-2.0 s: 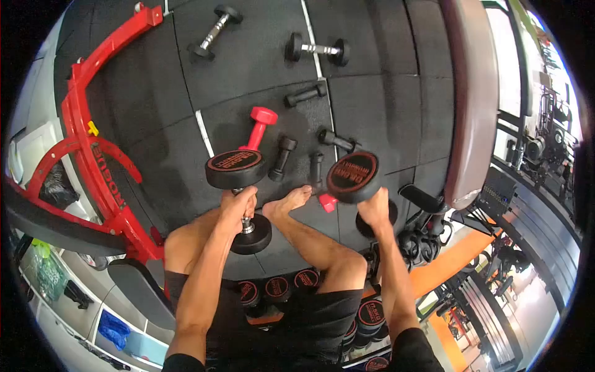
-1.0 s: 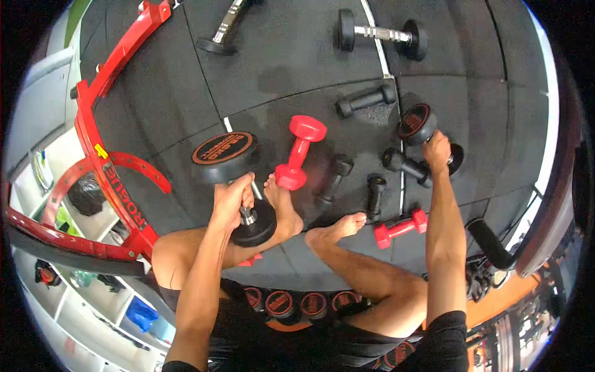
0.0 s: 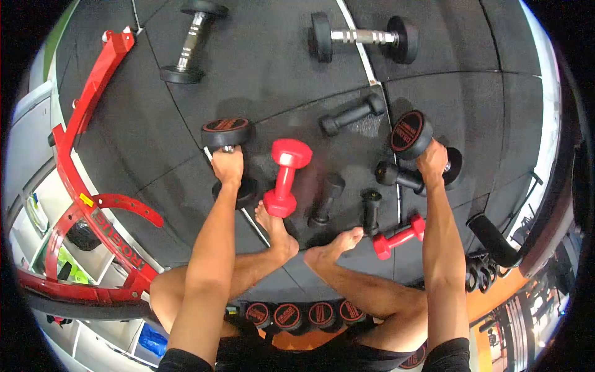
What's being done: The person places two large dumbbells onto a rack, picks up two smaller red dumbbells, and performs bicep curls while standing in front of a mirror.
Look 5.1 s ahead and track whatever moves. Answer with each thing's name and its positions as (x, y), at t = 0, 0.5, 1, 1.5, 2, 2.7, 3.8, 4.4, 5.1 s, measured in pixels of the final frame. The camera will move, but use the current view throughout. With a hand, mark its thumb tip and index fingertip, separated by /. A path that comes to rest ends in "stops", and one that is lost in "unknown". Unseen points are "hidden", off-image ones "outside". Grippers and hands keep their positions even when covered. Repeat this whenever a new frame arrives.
left hand: (235, 146)/(230, 150) (227, 204)/(199, 188) outside outside unknown
right hand: (424, 148)/(425, 143) (410, 224)/(438, 199) outside outside outside outside outside outside outside

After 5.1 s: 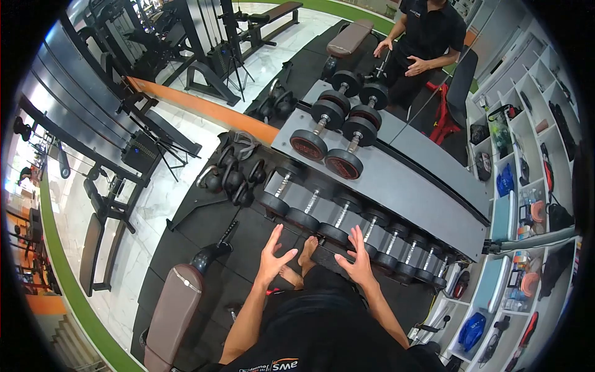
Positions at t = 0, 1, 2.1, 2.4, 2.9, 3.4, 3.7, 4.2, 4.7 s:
left hand: (296, 252)/(281, 227) (327, 190)/(317, 163) (327, 146)/(326, 133) (328, 145)/(328, 132) (328, 145)/(329, 133) (328, 143)/(331, 123) (329, 134)/(319, 121) (332, 125)/(326, 127) (337, 121)/(331, 129)
right hand: (337, 257)/(360, 226) (348, 176)/(363, 152) (346, 145)/(356, 135) (345, 139)/(359, 142) (349, 131)/(348, 138) (349, 137)/(350, 141) stops

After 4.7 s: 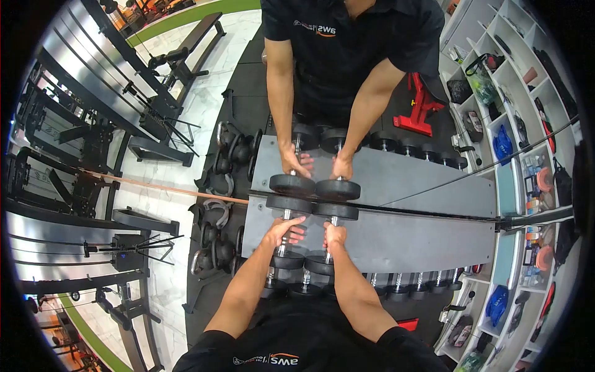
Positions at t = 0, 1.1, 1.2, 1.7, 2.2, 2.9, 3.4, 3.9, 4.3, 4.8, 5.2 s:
large black 7.5 kg dumbbell: (286, 230) (285, 230) (286, 230) (285, 230) (285, 230) (278, 245) (273, 273) (274, 301) (273, 319) (264, 345) outside
large black 7.5 kg dumbbell: (331, 236) (331, 237) (332, 237) (331, 236) (331, 237) (332, 237) (333, 237) (332, 235) (332, 237) (326, 238) (308, 275)
left hand: (303, 219)/(299, 227) (297, 222)/(292, 226) (297, 222)/(292, 227) (299, 223)/(292, 227) (298, 222)/(291, 226) (290, 238)/(284, 241) (282, 262)/(276, 266) (281, 289)/(277, 295) (276, 308)/(275, 314) (262, 338)/(261, 342) (271, 371)/outside
right hand: (325, 225)/(327, 231) (325, 224)/(326, 231) (325, 224)/(326, 232) (327, 224)/(327, 233) (327, 224)/(326, 234) (328, 223)/(327, 233) (327, 225)/(328, 230) (325, 225)/(326, 230) (318, 223)/(328, 229) (312, 231)/(321, 232) (294, 276)/(300, 276)

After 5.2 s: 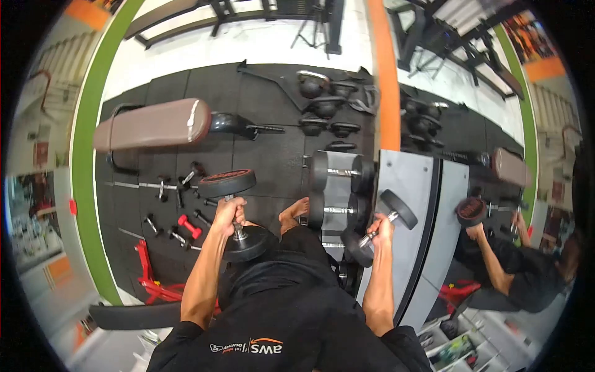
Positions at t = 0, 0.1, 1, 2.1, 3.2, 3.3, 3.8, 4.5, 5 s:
large black 7.5 kg dumbbell: (237, 216) (227, 222) (163, 297) (167, 280) (198, 263) (200, 261) (209, 251) stops
large black 7.5 kg dumbbell: (379, 228) (369, 226) (247, 230) (232, 243) (240, 226) stops
left hand: (245, 202)/(238, 207) (234, 207)/(228, 213) (161, 285)/(162, 293) (168, 272)/(169, 278) (200, 258)/(199, 263) (202, 256)/(201, 260) (210, 246)/(210, 248) (206, 249)/(207, 250) (184, 254)/(185, 255)
right hand: (377, 214)/(381, 221) (365, 212)/(368, 218) (231, 246)/(231, 233) (215, 252)/(217, 244) (231, 229)/(234, 226) (231, 230)/(233, 227) (229, 229)/(231, 227) (228, 229)/(228, 223) (209, 241)/(204, 224)

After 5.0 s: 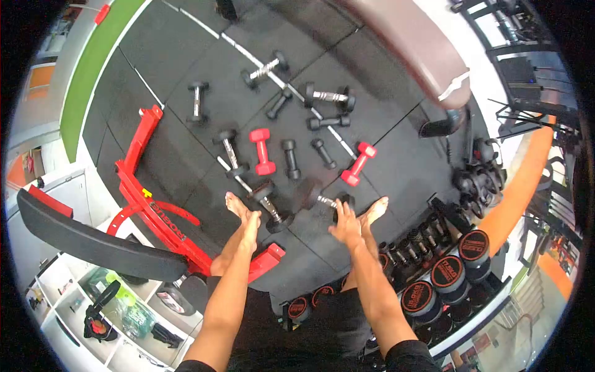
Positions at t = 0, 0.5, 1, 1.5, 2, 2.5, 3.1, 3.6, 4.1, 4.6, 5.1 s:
left hand: (260, 212)/(248, 205) (271, 240)/(252, 223) (272, 286)/(245, 242) (326, 302)/(308, 252) (420, 269)/(408, 237) (471, 290)/(458, 257) (424, 341)/(407, 302) (446, 345)/(424, 307) (515, 280)/(486, 250) (477, 294)/(438, 265) (419, 310)/(376, 282)
right hand: (330, 228)/(340, 199) (362, 287)/(377, 248) (368, 306)/(397, 253) (447, 311)/(463, 268) (494, 288)/(495, 264) (509, 296)/(513, 264) (490, 348)/(500, 312) (512, 349)/(523, 311) unknown

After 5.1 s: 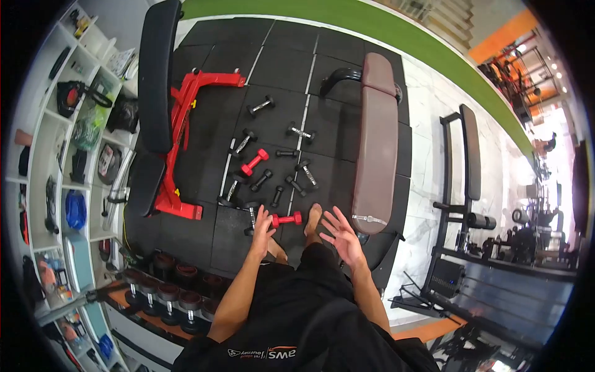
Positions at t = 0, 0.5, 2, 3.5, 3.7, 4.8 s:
small black hex dumbbell: (277, 196) (277, 196) (277, 196) (275, 198) (276, 196) (297, 207)
small black hex dumbbell: (297, 186) (297, 186) (297, 186) (302, 196) (324, 203) (328, 242)
left hand: (269, 217)/(262, 207) (298, 192)/(276, 185) (284, 198)/(273, 190) (280, 198)/(274, 193) (280, 195)/(274, 193) (315, 210)/(307, 218)
right hand: (339, 232)/(336, 208) (351, 173)/(340, 159) (287, 182)/(285, 165) (285, 178)/(288, 175) (306, 183)/(308, 183) (338, 233)/(340, 245)

